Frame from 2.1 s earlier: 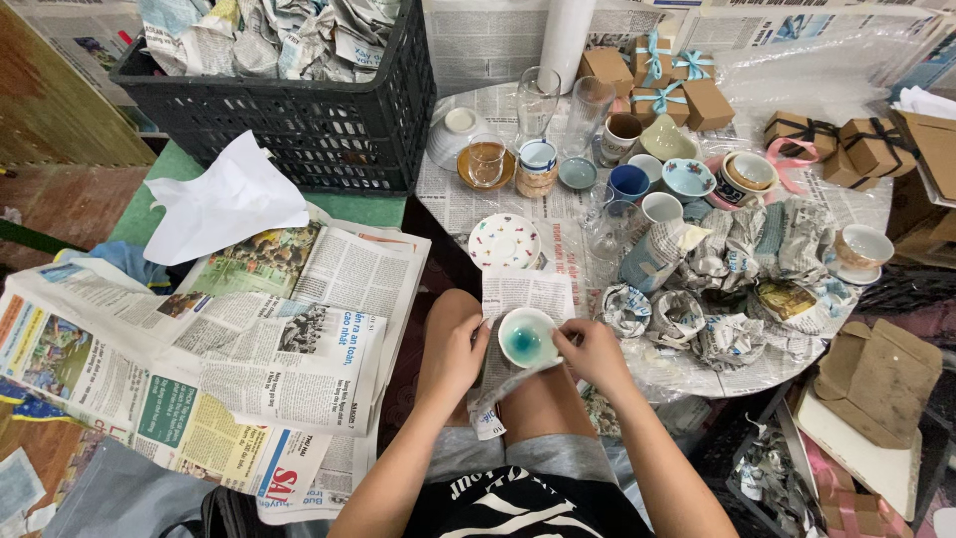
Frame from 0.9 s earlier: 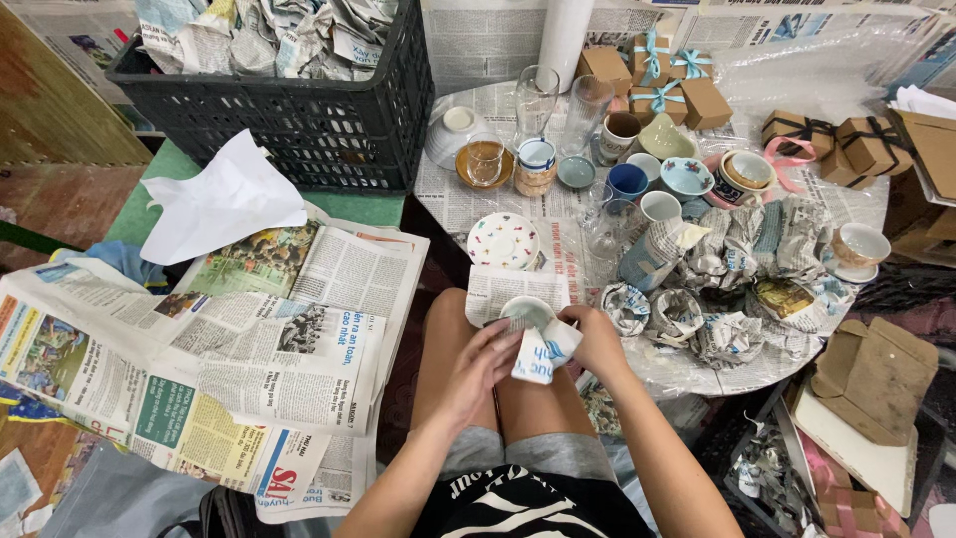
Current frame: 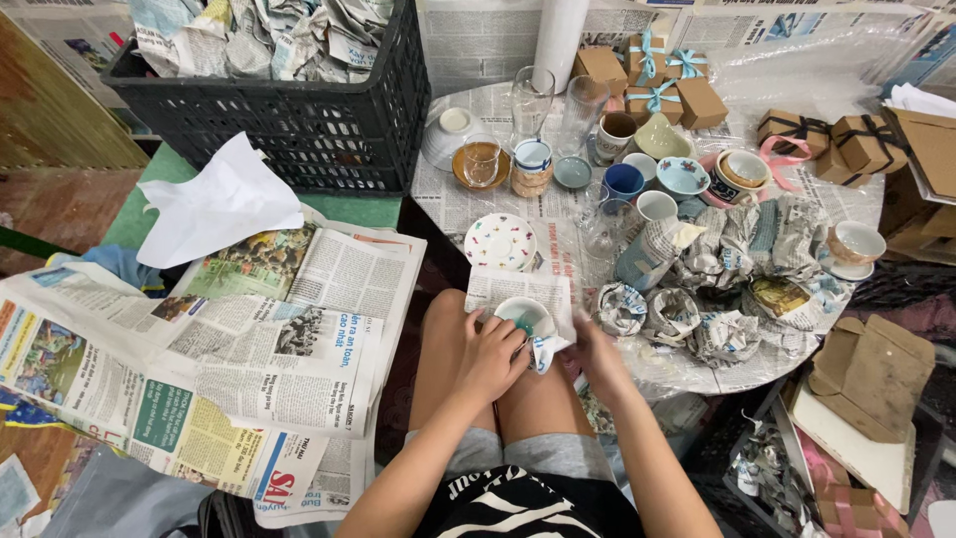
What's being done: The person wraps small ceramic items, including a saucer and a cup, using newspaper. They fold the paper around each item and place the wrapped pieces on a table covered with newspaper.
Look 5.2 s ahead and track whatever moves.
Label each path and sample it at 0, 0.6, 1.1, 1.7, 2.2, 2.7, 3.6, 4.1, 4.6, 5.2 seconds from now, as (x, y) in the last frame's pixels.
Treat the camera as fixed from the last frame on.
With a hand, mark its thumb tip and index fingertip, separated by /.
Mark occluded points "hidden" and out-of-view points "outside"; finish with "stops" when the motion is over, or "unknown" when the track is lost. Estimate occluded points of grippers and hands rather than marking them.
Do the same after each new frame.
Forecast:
small newspaper piece with blue lettering: (518, 297) (516, 297) (512, 294) (504, 303) (512, 307) (520, 310) (521, 305) (505, 300) (502, 297) (498, 289)
left hand: (528, 349)/(520, 346) (530, 351)/(521, 339) (535, 345)/(520, 327) (482, 322)/(454, 309) (489, 302)/(497, 296) (508, 326)/(513, 302) (505, 318)/(509, 295) (402, 205)/(396, 196) (299, 76)/(293, 83) (303, 63)/(280, 58)
right hand: (585, 315)/(566, 312) (565, 325)/(557, 324) (561, 338)/(558, 334) (536, 328)/(536, 319) (532, 330)/(534, 324) (529, 330)/(534, 327) (531, 323)/(535, 289) (532, 318)/(540, 290) (536, 315)/(531, 305) (528, 309)/(526, 301)

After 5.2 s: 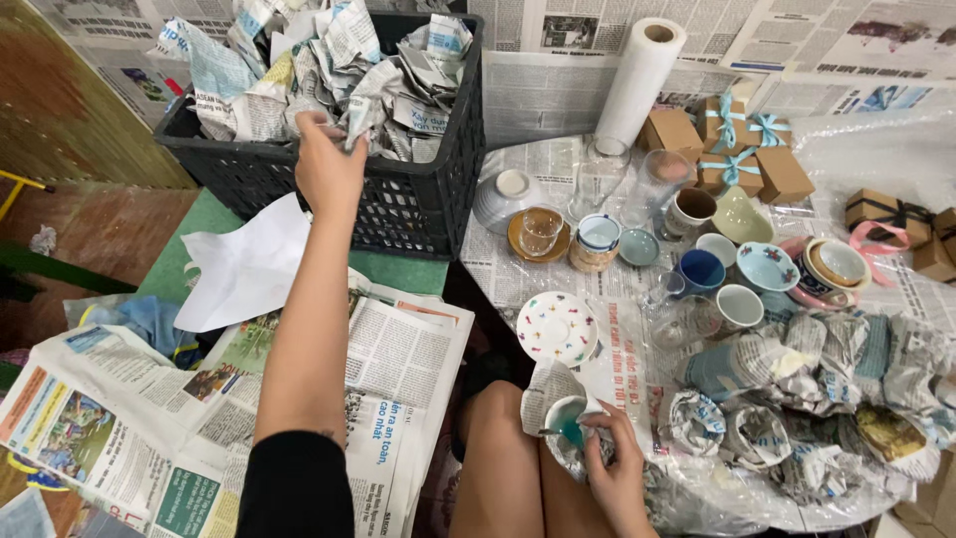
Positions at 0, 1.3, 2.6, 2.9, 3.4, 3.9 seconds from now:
small newspaper piece with blue lettering: (557, 403) (567, 410) hidden hidden (579, 422) hidden
crumpled newspaper sheet: (344, 120) (464, 398) (582, 433) (574, 424) (510, 428) (572, 450)
left hand: (361, 141)/(336, 135) (464, 404)/(458, 378) (561, 455)/(546, 421) (548, 444)/(531, 424) (492, 424)/(494, 409) (542, 472)/(519, 448)
right hand: (591, 434)/(589, 424) (592, 440)/(602, 417) (626, 455)/(596, 437) (591, 462)/(592, 450) (591, 475)/(589, 464) (580, 488)/(588, 444)

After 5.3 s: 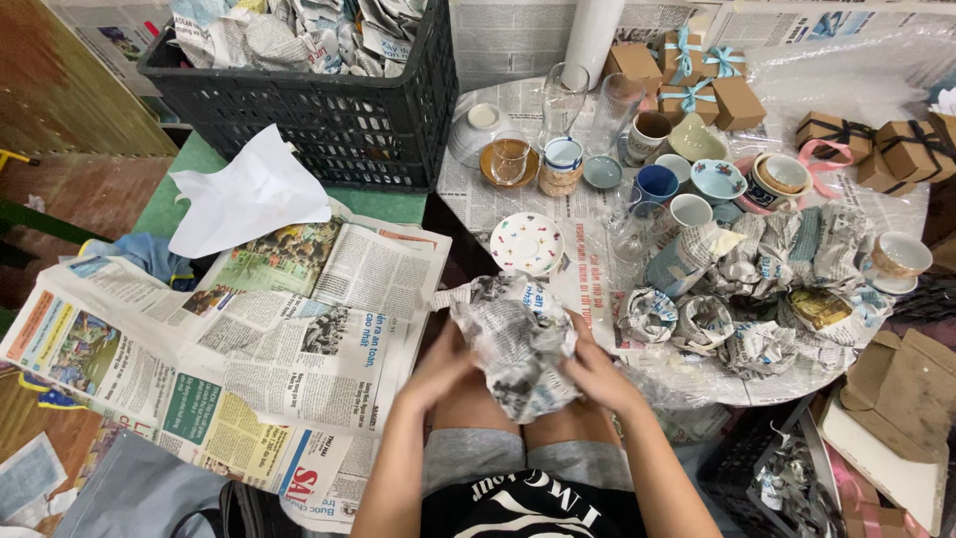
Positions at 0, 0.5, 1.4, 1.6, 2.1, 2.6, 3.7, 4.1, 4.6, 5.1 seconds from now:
crumpled newspaper sheet: (512, 341) (512, 337) (533, 328) (535, 326) (539, 332) (546, 338) (549, 324) (554, 327) (557, 342) (555, 347)
left hand: (487, 347)/(457, 303) (513, 342)/(481, 313) (528, 328)/(514, 310) (534, 340)/(511, 312) (534, 336)/(521, 305) (552, 356)/(529, 309) (533, 309)/(507, 292) (535, 315)/(540, 302) (555, 315)/(545, 291) (551, 315)/(522, 279)
right hand: (560, 363)/(554, 323) (550, 369)/(562, 346) (562, 335)/(569, 321) (563, 331)/(571, 318) (559, 359)/(563, 318) (567, 348)/(556, 315) (569, 322)/(580, 300) (577, 325)/(572, 307) (577, 325)/(567, 304) (563, 321)/(553, 312)

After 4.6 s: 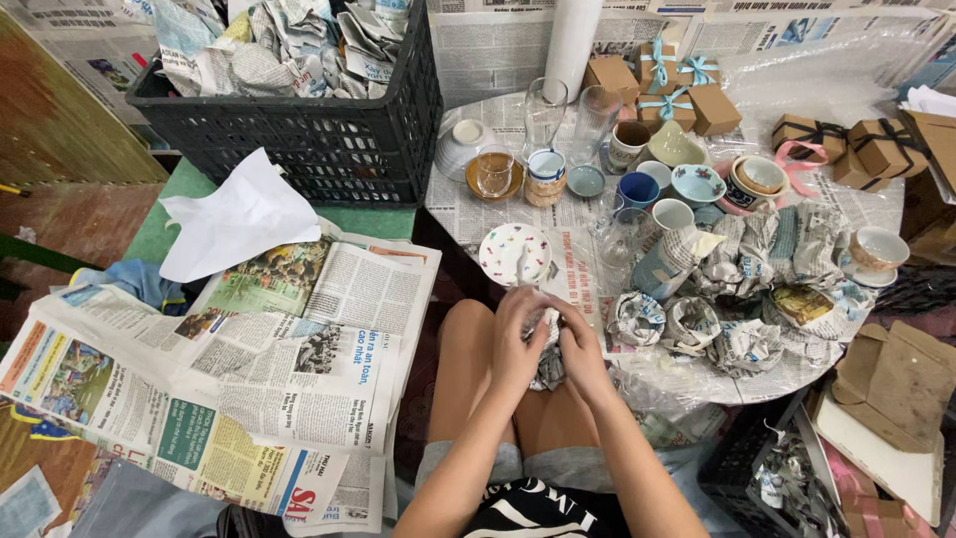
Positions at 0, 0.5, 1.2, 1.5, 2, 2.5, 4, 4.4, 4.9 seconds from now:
crumpled newspaper sheet: (547, 347) (545, 352) (538, 343) (538, 346) (554, 347) (565, 348) (580, 307) (574, 304) (567, 296)
left hand: (542, 320)/(532, 297) (539, 321)/(509, 286) (543, 342)/(531, 305) (530, 347)/(534, 306) (541, 344)/(527, 292) (537, 311)/(551, 295) (559, 284)/(567, 289) (550, 282)/(552, 279) (543, 277)/(544, 279)
right hand: (566, 330)/(555, 310) (552, 326)/(542, 317) (571, 313)/(557, 306) (562, 314)/(550, 302) (568, 313)/(551, 307) (567, 308)/(565, 312) (585, 309)/(603, 286) (582, 316)/(601, 305) (613, 323)/(621, 309)

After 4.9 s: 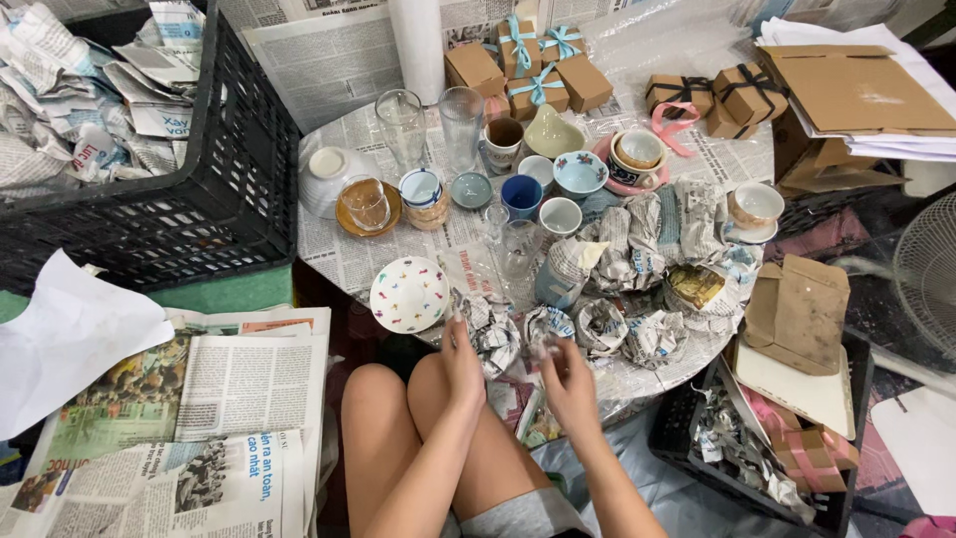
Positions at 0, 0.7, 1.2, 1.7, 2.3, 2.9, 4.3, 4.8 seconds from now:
crumpled newspaper sheet: (487, 332) (492, 333) (533, 366) (553, 368) (547, 361) (549, 357) hidden hidden
left hand: (455, 320)/(460, 315) (467, 323)/(475, 315) (496, 326)/(524, 323) (528, 328)/(529, 317) (524, 318)/(525, 309) (530, 316)/(518, 311) (183, 220)/(136, 193) (146, 124)/(138, 122)
right hand: (537, 360)/(544, 339) (542, 380)/(545, 367) (559, 375)/(583, 344) (582, 362)/(578, 346) (568, 356)/(585, 331) (569, 350)/(582, 323) (254, 229)/(238, 190) (224, 168)/(216, 140)

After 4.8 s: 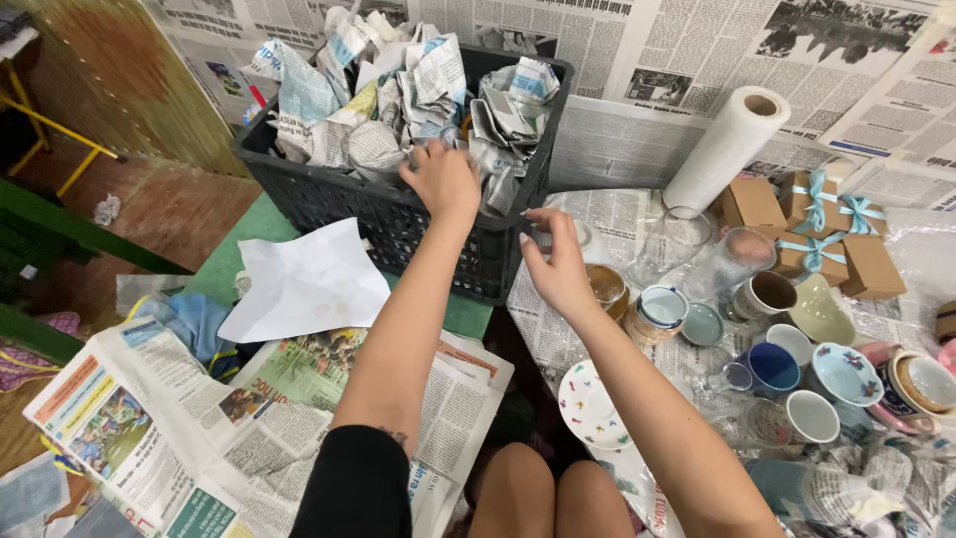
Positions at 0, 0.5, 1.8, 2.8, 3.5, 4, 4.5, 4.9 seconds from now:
newspaper sheet with blue headline: (487, 167) (546, 349) outside outside (562, 514) outside (569, 508) (575, 520)
left hand: (470, 169)/(464, 164) (535, 348)/(521, 328) (588, 533)/(578, 513) outside (503, 484)/(497, 476) (498, 489)/(469, 444) outside/(605, 503) outside/(621, 512)
right hand: (523, 239)/(530, 214) (582, 366)/(576, 354) outside (718, 526)/(688, 522) (635, 522)/(644, 486) outside/(626, 502) (677, 473)/(675, 450) (732, 389)/(734, 390)

